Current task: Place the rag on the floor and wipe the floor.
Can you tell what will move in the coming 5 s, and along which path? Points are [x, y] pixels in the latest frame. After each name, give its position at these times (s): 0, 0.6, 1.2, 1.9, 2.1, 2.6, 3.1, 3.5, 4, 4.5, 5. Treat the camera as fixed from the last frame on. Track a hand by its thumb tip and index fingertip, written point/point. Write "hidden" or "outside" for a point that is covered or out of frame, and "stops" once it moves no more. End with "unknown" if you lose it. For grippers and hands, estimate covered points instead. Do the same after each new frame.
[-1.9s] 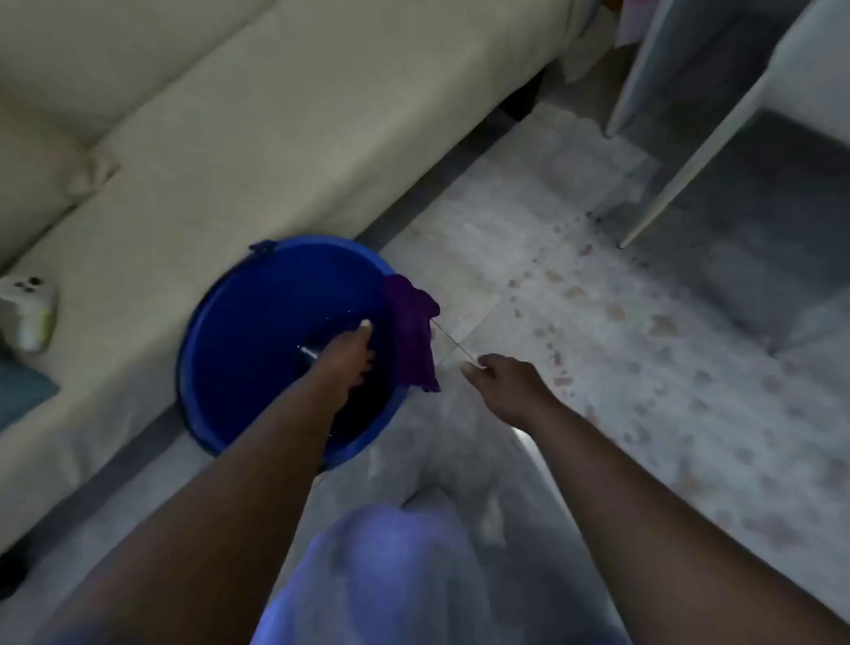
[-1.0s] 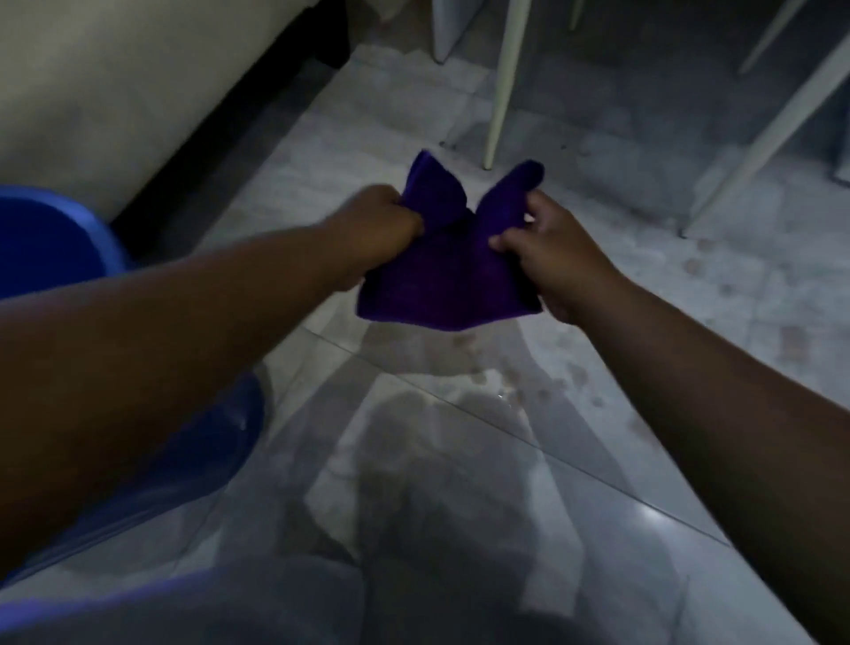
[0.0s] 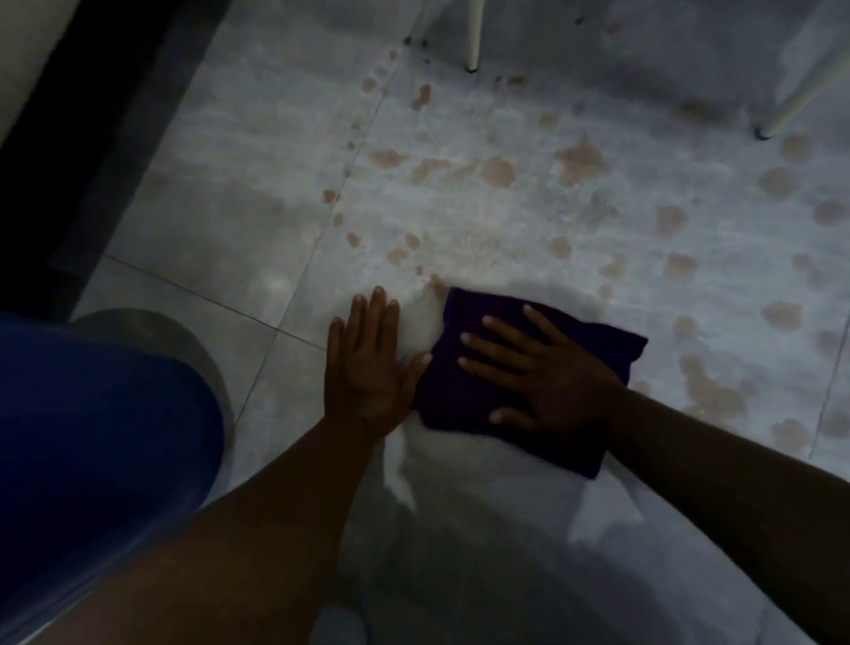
purple rag: [521, 376] [430, 284] [480, 235] [439, 168] [411, 114] [412, 79] [621, 47] [670, 55] [662, 272] [683, 414] [692, 418]
left hand: [423, 351]/[390, 303] [375, 342]/[324, 307] [369, 342]/[319, 312] [421, 235]/[372, 206] [424, 230]/[373, 199] [420, 227]/[372, 201] [424, 220]/[384, 204] [470, 223]/[417, 192] [471, 219]/[420, 192] [487, 253]/[452, 209] [576, 303]/[557, 255]
right hand: [493, 412]/[468, 357] [406, 315]/[386, 279] [460, 265]/[437, 230] [407, 191]/[388, 157] [378, 134]/[365, 98] [374, 96]/[378, 58] [573, 48]/[595, 2] [617, 72]/[634, 25] [626, 319]/[608, 262] [659, 461]/[625, 395] [650, 456]/[644, 377]

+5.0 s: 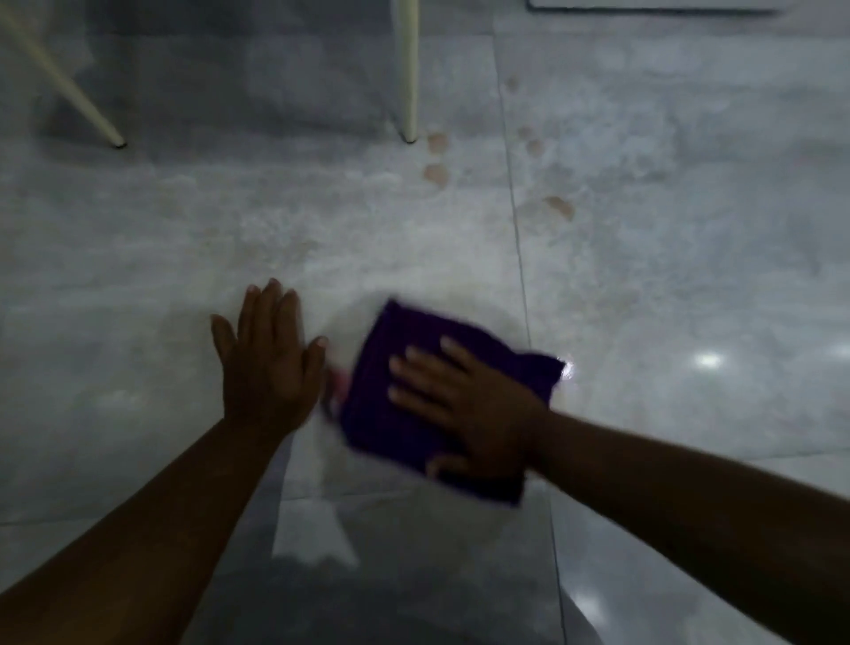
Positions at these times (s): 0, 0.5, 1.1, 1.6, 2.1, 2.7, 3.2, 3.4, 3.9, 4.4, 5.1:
purple rag: [445, 402] [558, 199] [516, 143] [530, 94] [516, 256] [613, 233] [664, 347] [484, 264] [477, 303] [262, 457] [421, 358]
left hand: [318, 338]/[287, 297] [366, 263]/[332, 224] [366, 266]/[330, 228] [367, 267]/[331, 226] [370, 266]/[335, 225] [366, 265]/[331, 226] [313, 342]/[284, 294] [282, 358]/[255, 314] [191, 400]/[169, 356] [103, 390]/[77, 352] [351, 328]/[312, 315]
right hand: [430, 451]/[404, 379] [503, 214]/[521, 157] [476, 166]/[472, 117] [490, 110]/[502, 60] [468, 285]/[482, 224] [559, 251]/[580, 193] [620, 378]/[612, 308] [428, 295]/[442, 227] [445, 347]/[426, 279] [246, 524]/[206, 457] [454, 329]/[478, 274]

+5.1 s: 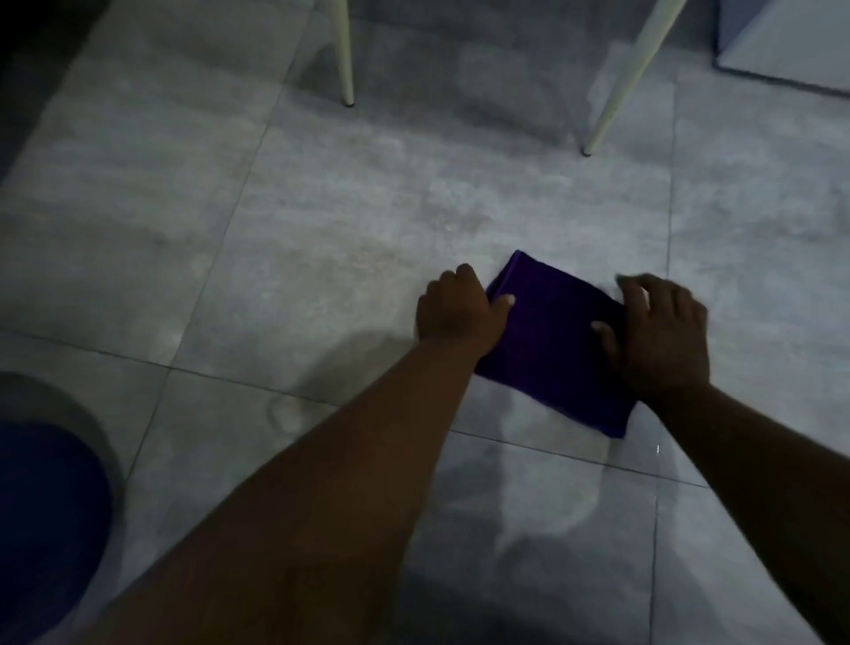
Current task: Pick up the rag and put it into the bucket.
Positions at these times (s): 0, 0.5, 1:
purple rag: [558, 342] [505, 278] hidden
left hand: [506, 299]/[466, 283] [534, 217]/[519, 205] unknown
right hand: [597, 322]/[625, 282] [522, 288]/[556, 285] unknown

